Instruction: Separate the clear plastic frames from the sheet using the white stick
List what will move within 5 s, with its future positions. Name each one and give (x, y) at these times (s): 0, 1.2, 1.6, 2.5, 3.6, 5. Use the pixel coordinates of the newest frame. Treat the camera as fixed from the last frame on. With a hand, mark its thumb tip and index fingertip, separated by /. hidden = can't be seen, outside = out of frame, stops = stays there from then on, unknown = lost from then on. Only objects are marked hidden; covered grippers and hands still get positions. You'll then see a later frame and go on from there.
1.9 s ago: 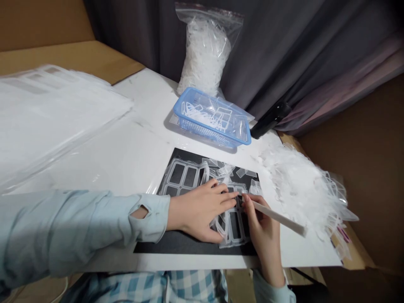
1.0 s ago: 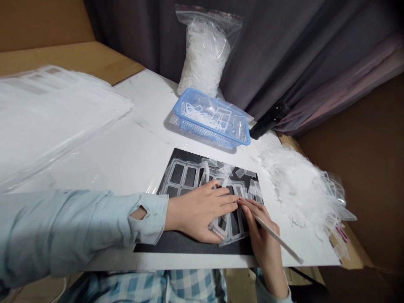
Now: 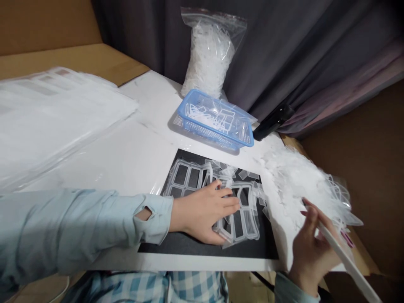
white stick: (340, 251) (297, 254) (287, 275) (324, 266) (263, 236) (233, 177)
clear plastic frame sheet: (212, 202) (208, 201) (207, 201) (209, 201) (215, 203) (224, 206)
left hand: (227, 241)/(241, 208) (225, 243)/(243, 217) (226, 242)/(241, 225) (225, 242)/(243, 226) (220, 276)/(210, 257) (198, 164)/(190, 164)
right hand: (310, 208)/(303, 200) (257, 227)/(248, 226) (251, 235)/(243, 223) (294, 224)/(287, 212) (263, 220)/(265, 222) (220, 157)/(212, 154)

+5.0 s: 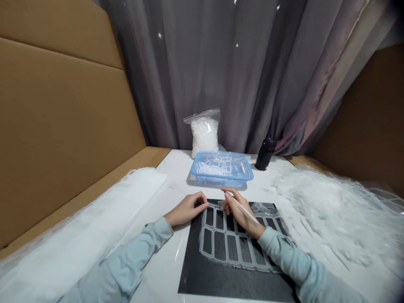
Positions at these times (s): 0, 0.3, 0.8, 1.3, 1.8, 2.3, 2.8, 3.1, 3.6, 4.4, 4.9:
white stick: (242, 209) (236, 219) (234, 220) (234, 221) (233, 222) (238, 216) (239, 216) (236, 218) (234, 225) (233, 229) (235, 223)
clear plastic frame sheet: (243, 239) (242, 238) (243, 238) (244, 238) (245, 239) (242, 239) (242, 239) (241, 240) (240, 244) stops
left hand: (211, 204)/(207, 206) (213, 200)/(207, 203) (216, 210)/(210, 200) (206, 199)/(201, 202) (183, 177)/(185, 180) (195, 185)/(195, 184) (213, 204)/(214, 206) (219, 211)/(215, 214) (214, 219)/(209, 222) (214, 224)/(210, 224) (215, 215)/(207, 219)
right hand: (225, 195)/(221, 194) (218, 208)/(223, 208) (220, 210)/(225, 211) (222, 213)/(224, 213) (224, 218)/(226, 215) (219, 210)/(225, 210) (219, 210)/(225, 209) (218, 214)/(226, 212) (219, 219)/(225, 217) (219, 224)/(225, 219) (217, 214)/(222, 213)

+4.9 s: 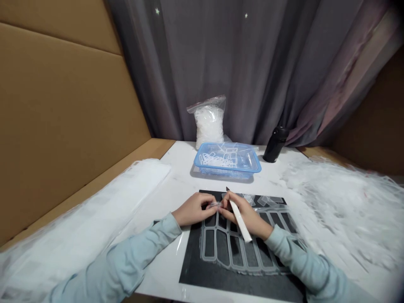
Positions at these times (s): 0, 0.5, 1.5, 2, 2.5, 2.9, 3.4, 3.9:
white stick: (239, 218) (250, 202) (243, 208) (240, 208) (239, 213) (240, 215) (244, 209) (246, 209)
left hand: (218, 208)/(209, 212) (213, 205)/(210, 211) (216, 203)/(211, 214) (214, 199)/(212, 210) (215, 197)/(213, 209) (221, 204)/(215, 217) (214, 200)/(203, 204) (214, 203)/(204, 204)
right hand: (219, 207)/(225, 207) (225, 197)/(225, 214) (219, 204)/(220, 217) (216, 206)/(217, 219) (216, 209)/(218, 223) (216, 212)/(221, 226) (220, 200)/(220, 211) (223, 199)/(226, 204)

